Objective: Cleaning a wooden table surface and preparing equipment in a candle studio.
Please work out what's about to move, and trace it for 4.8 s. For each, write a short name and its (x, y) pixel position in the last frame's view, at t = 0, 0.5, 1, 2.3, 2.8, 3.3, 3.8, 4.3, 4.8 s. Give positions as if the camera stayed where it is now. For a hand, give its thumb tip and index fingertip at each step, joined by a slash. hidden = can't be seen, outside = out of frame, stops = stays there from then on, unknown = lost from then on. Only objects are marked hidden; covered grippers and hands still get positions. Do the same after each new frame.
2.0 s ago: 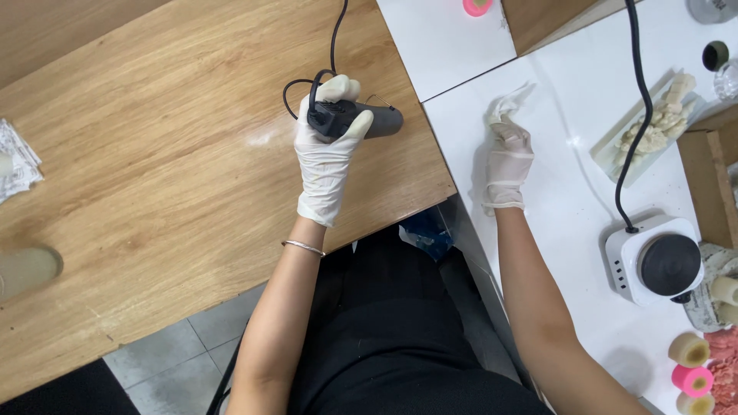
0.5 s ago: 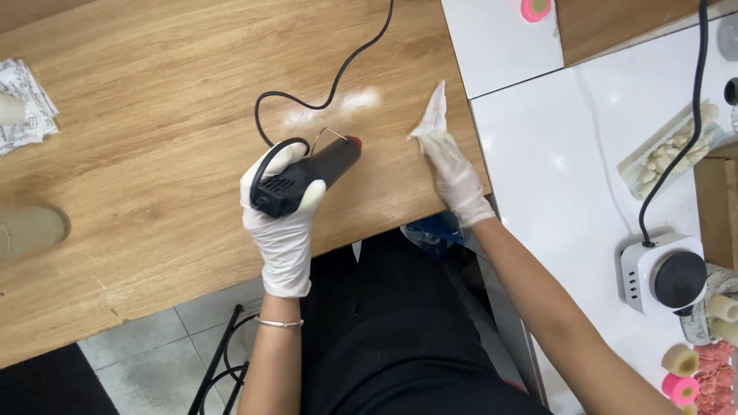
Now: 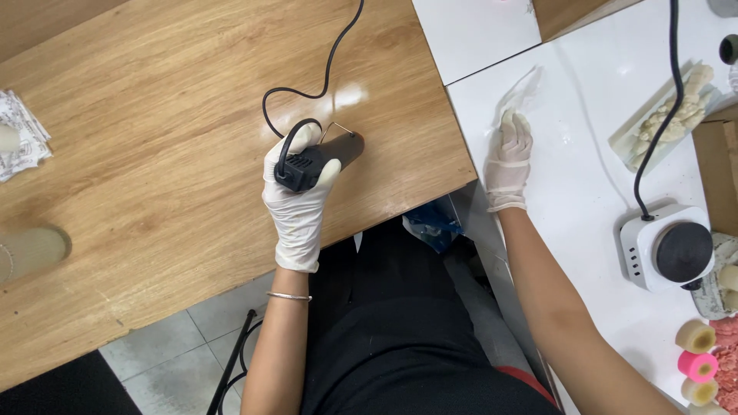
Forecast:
black corded heat gun: (322, 160) (330, 164) (340, 164) (385, 151) (395, 143) (405, 141) (429, 135) (448, 125) (438, 120)
white cleaning wipe: (517, 99) (487, 109) (486, 110) (491, 107) (489, 105) (488, 104) (490, 104) (496, 127) (496, 125)
left hand: (339, 162)/(302, 136) (352, 161)/(319, 137) (367, 162)/(329, 135) (394, 152)/(369, 128) (403, 144)/(381, 119) (413, 144)/(391, 118) (440, 141)/(423, 109) (462, 128)/(448, 95) (457, 122)/(438, 90)
right hand: (499, 134)/(508, 112) (490, 145)/(488, 124) (481, 149)/(483, 126) (483, 150)/(486, 126) (482, 157)/(486, 126) (480, 157)/(485, 125) (481, 159)/(488, 123) (495, 130)/(494, 128) (500, 138)/(498, 122)

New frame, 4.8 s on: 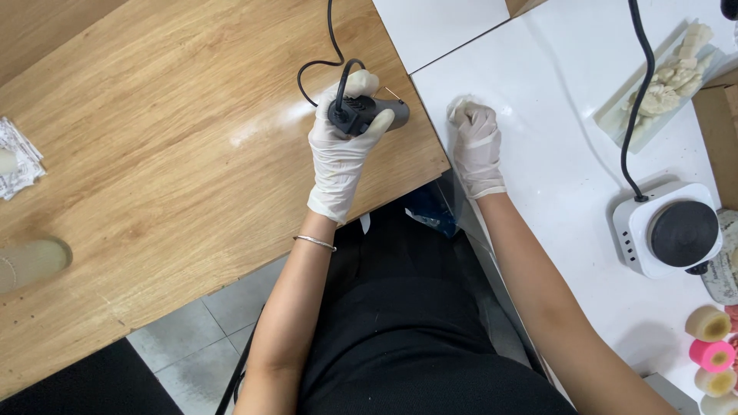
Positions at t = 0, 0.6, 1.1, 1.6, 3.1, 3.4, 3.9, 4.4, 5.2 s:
black corded heat gun: (369, 114) (288, 127) (159, 204) (179, 212) (271, 192) (284, 186) (298, 172) (328, 157) (373, 138)
white cleaning wipe: (461, 111) (411, 89) (372, 73) (310, 118) (449, 112) stops
left hand: (389, 114)/(363, 82) (306, 129)/(269, 104) (176, 202)/(126, 198) (195, 211)/(140, 204) (293, 194)/(252, 171) (300, 188)/(260, 167) (311, 177)/(274, 154) (338, 163)/(306, 135) (391, 145)/(367, 111)
right hand: (467, 124)/(463, 107) (407, 94)/(411, 110) (369, 92)/(371, 97) (318, 120)/(318, 120) (444, 115)/(448, 115) stops

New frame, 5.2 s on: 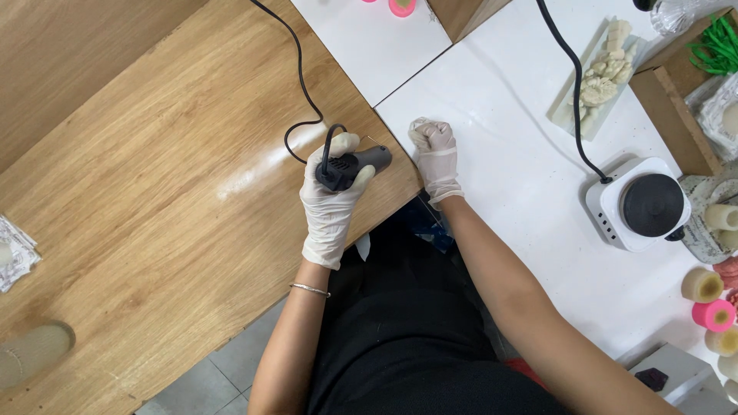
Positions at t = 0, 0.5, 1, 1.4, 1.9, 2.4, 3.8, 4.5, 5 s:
black corded heat gun: (354, 166) (323, 193) (278, 216) (265, 230) (297, 216) (326, 191) (246, 254) (194, 286) (186, 312)
white cleaning wipe: (421, 129) (421, 129) (420, 131) (421, 130) (422, 131) (423, 131) (360, 179) (375, 154) (383, 160)
left hand: (372, 170)/(344, 144) (343, 194)/(312, 172) (295, 216)/(259, 198) (280, 228)/(244, 213) (314, 218)/(281, 198) (345, 195)/(313, 171) (263, 254)/(220, 241) (204, 290)/(159, 280) (202, 313)/(152, 307)
right hand: (413, 133)/(418, 132) (410, 136)/(414, 134) (410, 134)/(416, 132) (412, 134)/(417, 133) (414, 134)/(420, 131) (414, 137)/(420, 135) (359, 180)/(356, 181) (375, 167)/(371, 175) (375, 157)/(371, 168)

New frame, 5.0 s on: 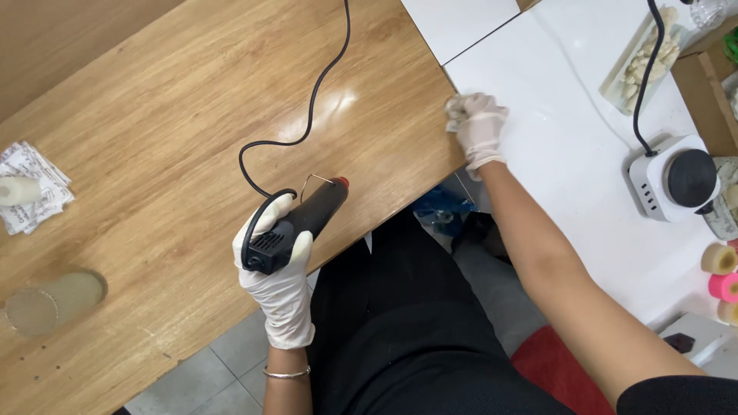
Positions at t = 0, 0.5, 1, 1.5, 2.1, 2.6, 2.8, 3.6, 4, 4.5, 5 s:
black corded heat gun: (300, 224) (342, 207) (391, 187) (430, 174) (463, 142) (498, 125) (494, 135) (412, 181) (422, 183) (465, 152) (504, 128)
white cleaning wipe: (455, 111) (497, 143) (512, 141) (511, 148) stops
left hand: (311, 229)/(272, 212) (354, 206)/(319, 188) (402, 187)/(376, 168) (439, 174)/(418, 157) (472, 140)/(454, 118) (514, 125)/(498, 100) (512, 138)/(497, 109) (427, 182)/(403, 161) (436, 185)/(414, 165) (476, 153)/(460, 129) (521, 134)/(506, 104)
right hand: (447, 108)/(443, 118) (491, 141)/(493, 141) (512, 136)/(516, 137) (512, 140)/(512, 141) (516, 143)/(520, 143) stops

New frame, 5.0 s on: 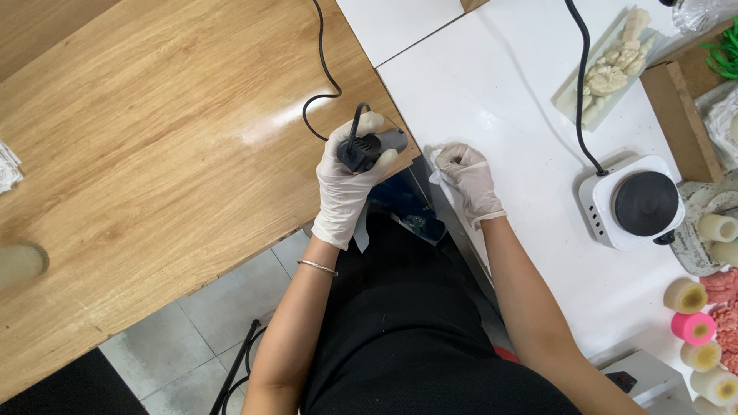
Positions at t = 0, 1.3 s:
black corded heat gun: (372, 149) (294, 207)
left hand: (395, 155)/(370, 124) (314, 209)/(282, 187)

